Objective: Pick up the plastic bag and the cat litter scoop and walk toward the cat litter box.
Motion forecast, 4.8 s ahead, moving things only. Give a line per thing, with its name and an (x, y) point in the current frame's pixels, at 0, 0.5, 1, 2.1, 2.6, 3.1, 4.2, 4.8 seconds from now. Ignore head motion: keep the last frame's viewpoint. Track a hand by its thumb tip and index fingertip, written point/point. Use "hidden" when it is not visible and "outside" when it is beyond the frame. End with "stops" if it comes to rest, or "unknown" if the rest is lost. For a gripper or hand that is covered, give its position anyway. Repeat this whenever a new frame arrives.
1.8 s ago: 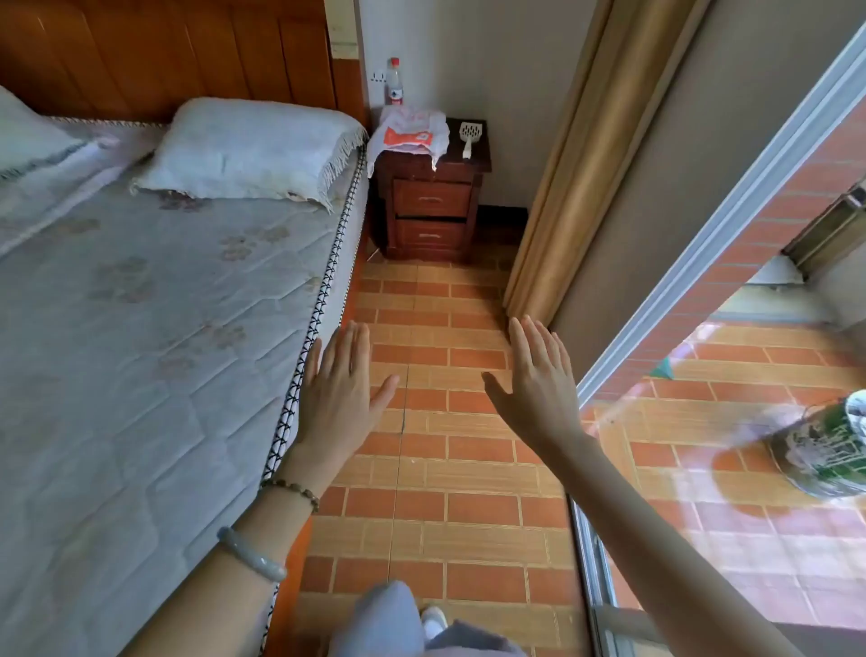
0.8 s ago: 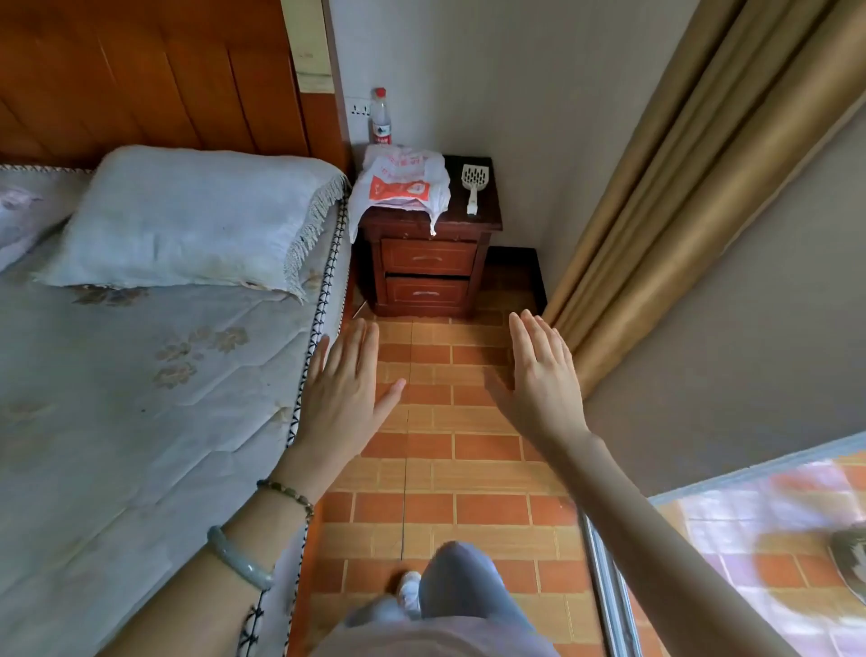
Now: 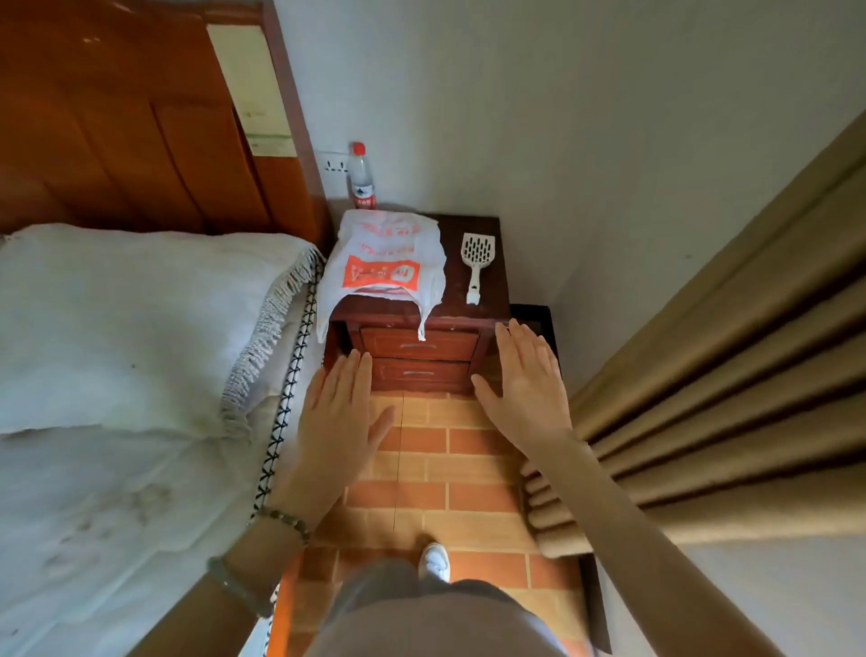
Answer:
white plastic bag with red print: (383, 260) (383, 260) (383, 260) (383, 260) (383, 260) (389, 263) (371, 217) (292, 269)
white slotted cat litter scoop: (476, 259) (476, 259) (476, 259) (476, 259) (474, 257) (460, 244) (429, 188) (319, 198)
left hand: (393, 401)/(358, 368) (385, 290)/(357, 271) (369, 220)/(351, 205) (390, 279)/(377, 264) (379, 273)/(366, 253) (357, 252)/(322, 242) (333, 203)/(328, 204) (252, 286)/(238, 292)
right hand: (477, 376)/(503, 334) (449, 275)/(467, 241) (431, 228)/(447, 199) (461, 272)/(479, 269) (468, 276)/(478, 277) (450, 261)/(460, 266) (431, 210)/(438, 204) (353, 225)/(351, 215)

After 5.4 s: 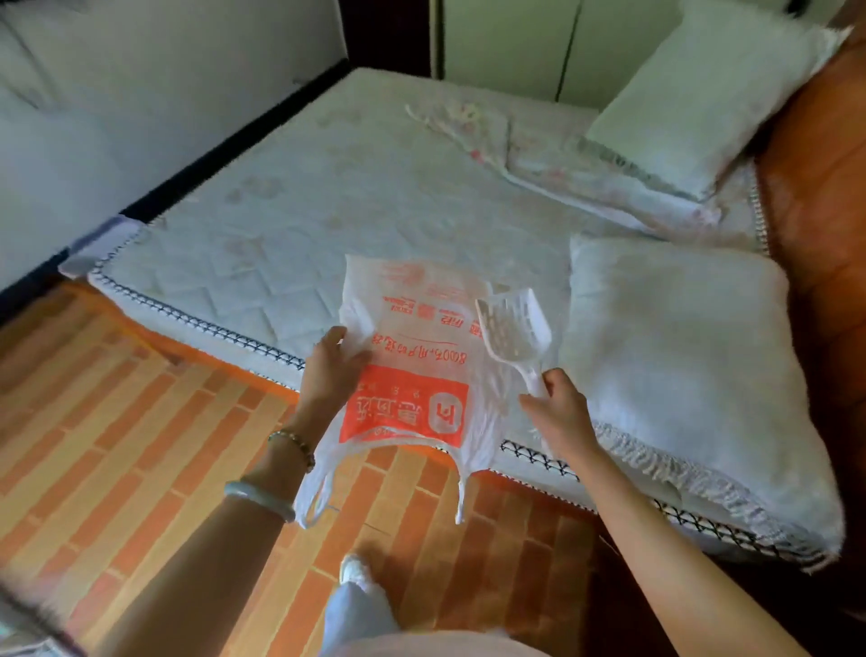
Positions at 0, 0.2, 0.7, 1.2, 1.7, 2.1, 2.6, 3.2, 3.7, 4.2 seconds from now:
white plastic bag with red print: (413, 363) (283, 341) (56, 331) outside outside outside outside outside outside outside
white slotted cat litter scoop: (517, 337) (375, 302) (156, 261) (27, 207) outside outside outside outside outside (20, 43)
left hand: (367, 347)/(348, 334) (235, 337)/(226, 340) (15, 338)/outside outside outside outside outside outside outside outside
right hand: (523, 398)/(534, 391) (397, 355)/(408, 351) (201, 297)/(213, 293) (83, 236)/(94, 233) outside outside outside outside outside (44, 64)/(46, 61)

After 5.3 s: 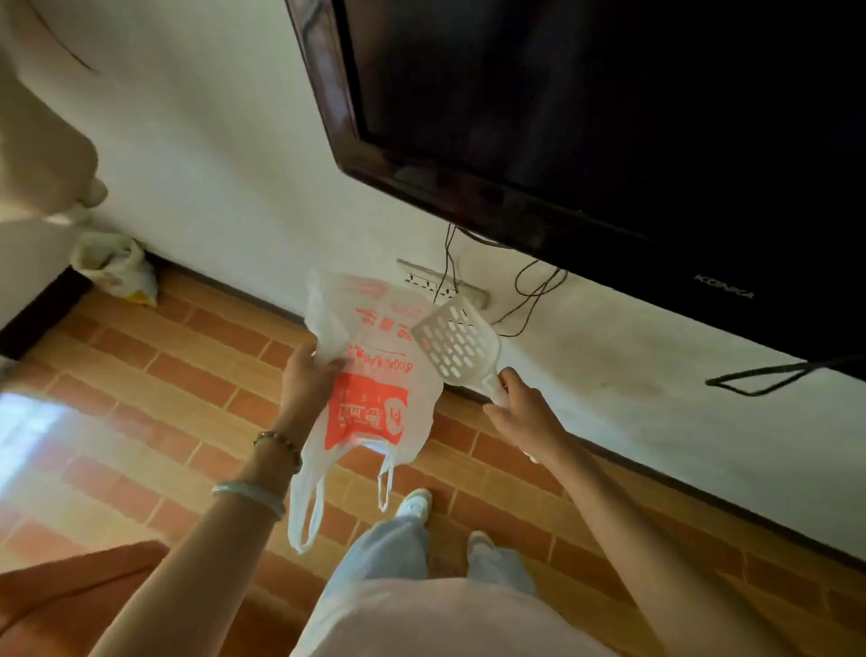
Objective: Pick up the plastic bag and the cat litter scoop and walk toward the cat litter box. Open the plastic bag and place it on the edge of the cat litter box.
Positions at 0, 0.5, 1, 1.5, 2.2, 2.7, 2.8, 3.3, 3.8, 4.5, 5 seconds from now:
white plastic bag with red print: (372, 368) (341, 454) (316, 448) (310, 495) (320, 494) (328, 484) (329, 482) (334, 485) (326, 492) stops
white slotted cat litter scoop: (463, 352) (413, 430) (307, 459) (296, 485) (304, 482) (330, 458) (332, 455) (328, 461) (355, 436) (364, 430) (375, 433)
left hand: (346, 359)/(337, 352) (312, 455)/(302, 448) (284, 474)/(283, 475) (277, 497)/(280, 501) (314, 491)/(292, 487) (281, 520)/(256, 521) (282, 522)/(266, 521) (312, 489)/(301, 476) (281, 490)/(291, 488) stops
right hand: (487, 404)/(494, 395) (426, 466)/(428, 423) (341, 480)/(340, 452) (325, 473)/(333, 474) (314, 475)/(314, 476) (347, 435)/(352, 437) (347, 436)/(354, 435) (340, 443)/(351, 440) (383, 412)/(383, 405) (398, 395)/(395, 390) (402, 396)/(399, 392)

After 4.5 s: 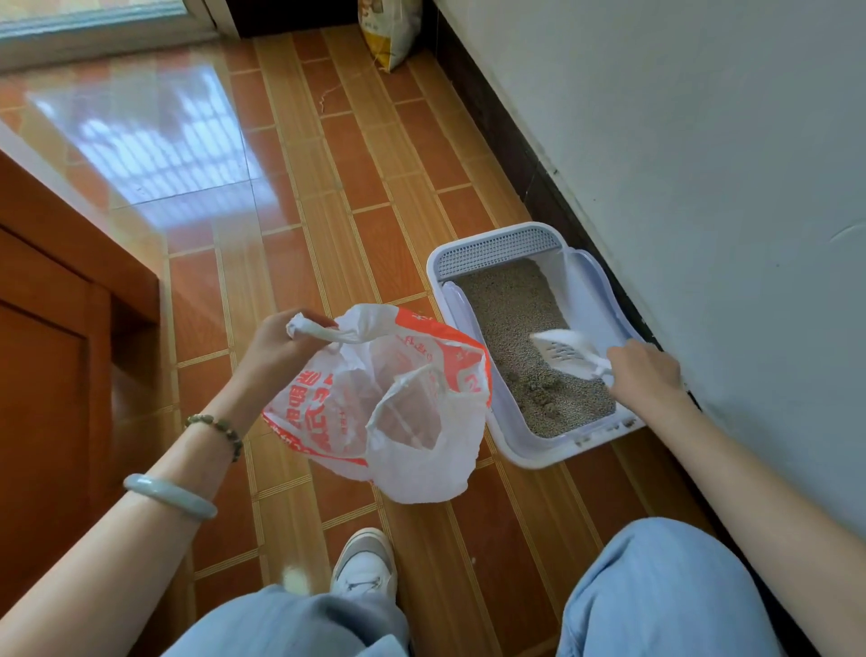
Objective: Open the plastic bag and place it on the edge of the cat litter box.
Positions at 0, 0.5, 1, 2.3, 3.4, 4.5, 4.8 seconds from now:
white plastic bag with red print: (386, 402) (380, 407) (386, 405) (395, 395) (396, 400) (398, 423) (400, 422)
white slotted cat litter scoop: (571, 355) (584, 385) stops
left hand: (334, 328)/(340, 333) (325, 328)/(333, 336) (329, 329)/(336, 336) (293, 345)/(308, 338) (290, 396)/(307, 359) (316, 406)/(319, 375) (328, 374)/(331, 363)
right hand: (619, 376)/(618, 366) (625, 384)/(619, 376) (581, 374)/(579, 370) (496, 408)/(514, 352) (519, 368)/(505, 365) (472, 389)/(486, 370) (430, 404)/(402, 383)

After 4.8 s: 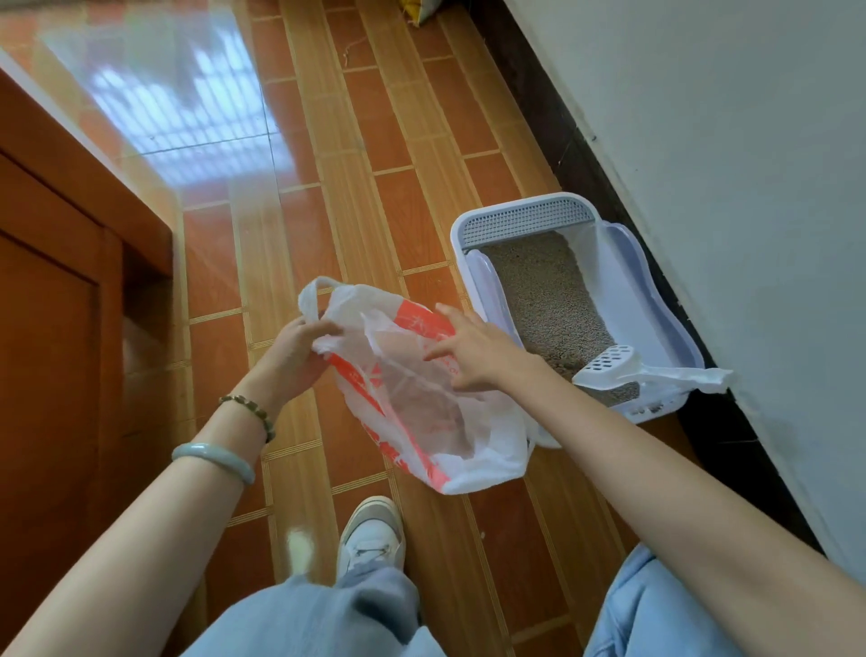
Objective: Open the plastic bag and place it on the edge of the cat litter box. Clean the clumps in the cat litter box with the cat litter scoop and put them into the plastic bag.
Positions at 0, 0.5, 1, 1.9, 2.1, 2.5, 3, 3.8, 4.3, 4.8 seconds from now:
white plastic bag with red print: (419, 390) (423, 366) (424, 339) (435, 367) (435, 371) (448, 369) (442, 369) (445, 363) (442, 366) (441, 369)
white slotted cat litter scoop: (613, 368) (613, 368) (613, 368) (613, 368) (613, 368) (621, 366) (611, 367) (599, 313) (540, 300) (557, 278)
gray-brown litter clump: hidden hidden hidden hidden hidden hidden hidden (528, 309) (532, 290) (536, 269)
left hand: (347, 335)/(351, 323) (378, 384)/(390, 317) (322, 347)/(336, 291) (390, 335)/(359, 304) (363, 321)/(369, 306) (376, 307)/(386, 313) (380, 311)/(402, 318) (379, 296)/(397, 286) (367, 303)/(384, 289) (374, 310)/(384, 287)
right hand: (452, 374)/(422, 350) (474, 358)/(456, 291) (506, 354)/(485, 300) (488, 328)/(465, 279) (485, 318)/(472, 286) (643, 381)/(662, 369) (644, 373)/(642, 362) (613, 332)/(629, 352) (545, 314)/(555, 336) (574, 312)/(578, 331)

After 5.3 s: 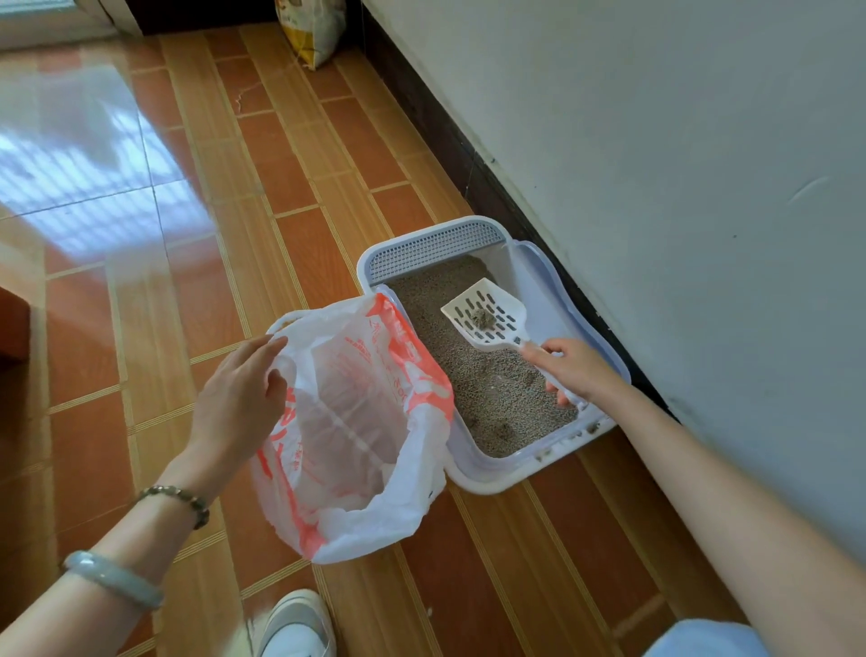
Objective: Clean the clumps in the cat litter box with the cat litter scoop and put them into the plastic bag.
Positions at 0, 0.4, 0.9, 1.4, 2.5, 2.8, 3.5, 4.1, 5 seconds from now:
white slotted cat litter scoop: (490, 318) (513, 295) (368, 379) (352, 380) (506, 419) (486, 418) (488, 351) (499, 326) (374, 333)
gray-brown litter clump: (484, 321) (500, 299) (363, 387) (333, 466) stops
gray-brown litter clump: (505, 432) (505, 432) (505, 432) hidden hidden hidden (471, 358) (481, 336) (374, 354)
left hand: (273, 373)/(281, 336) (263, 372)/(285, 332) (266, 392)/(278, 327) (261, 409)/(281, 342) (244, 412)/(272, 343) (245, 409)/(274, 341) (264, 403)/(291, 338) (265, 407)/(291, 338) (272, 378)/(285, 311)
right hand: (522, 344)/(531, 367) (546, 324)/(559, 335) (429, 380)/(456, 388) (409, 380)/(400, 350) (545, 407)/(573, 407) (521, 412)/(540, 419) (539, 370)/(545, 385) (549, 347)/(553, 358) (433, 330)/(457, 342)

